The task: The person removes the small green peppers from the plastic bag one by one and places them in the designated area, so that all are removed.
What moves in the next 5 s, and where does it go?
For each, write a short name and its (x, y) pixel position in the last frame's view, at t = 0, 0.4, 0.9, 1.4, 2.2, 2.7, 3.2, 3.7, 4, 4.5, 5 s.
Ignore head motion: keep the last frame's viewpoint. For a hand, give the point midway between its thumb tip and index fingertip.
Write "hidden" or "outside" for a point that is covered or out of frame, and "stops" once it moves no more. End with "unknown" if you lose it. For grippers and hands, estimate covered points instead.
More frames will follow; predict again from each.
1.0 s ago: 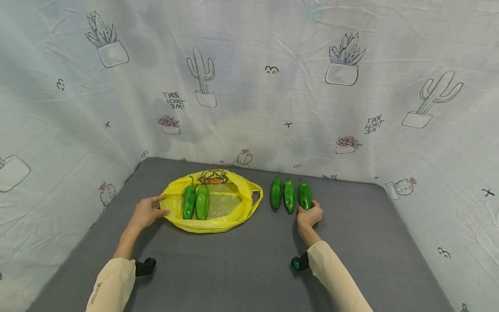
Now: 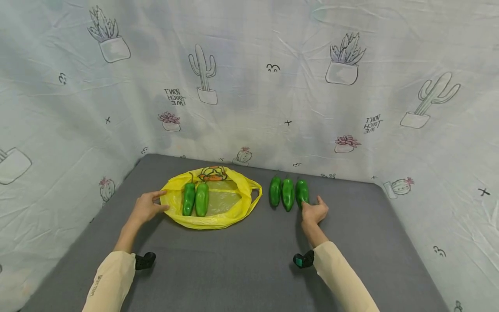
right hand: (309, 201) (303, 197) (277, 200) (261, 199) (239, 205) (227, 204) (213, 202) (206, 204) (203, 203) (198, 203) (198, 202)

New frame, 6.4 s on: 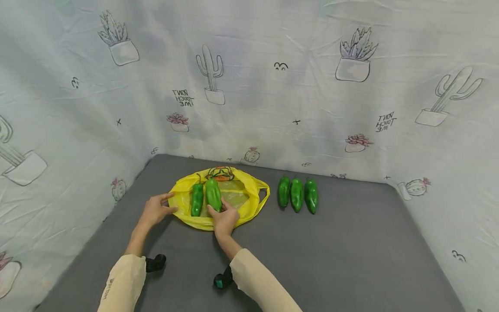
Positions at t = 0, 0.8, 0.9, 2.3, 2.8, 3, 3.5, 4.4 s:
light green pepper: (214, 197) (252, 198) (259, 202) (276, 219) (275, 217) stops
right hand: (212, 201) (252, 206) (258, 210) (275, 227) (271, 226) (269, 226) (272, 225) (253, 190)

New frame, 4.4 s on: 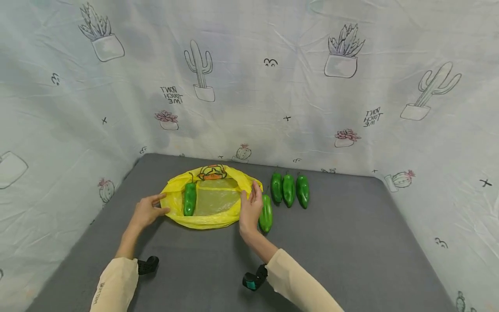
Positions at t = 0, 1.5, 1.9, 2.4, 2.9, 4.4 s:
green pepper with long curved stem: (189, 198) (189, 198) (189, 198) (191, 199) (194, 200) (216, 199)
right hand: (246, 187) (197, 186) (194, 193) (186, 202) (188, 203) (212, 203)

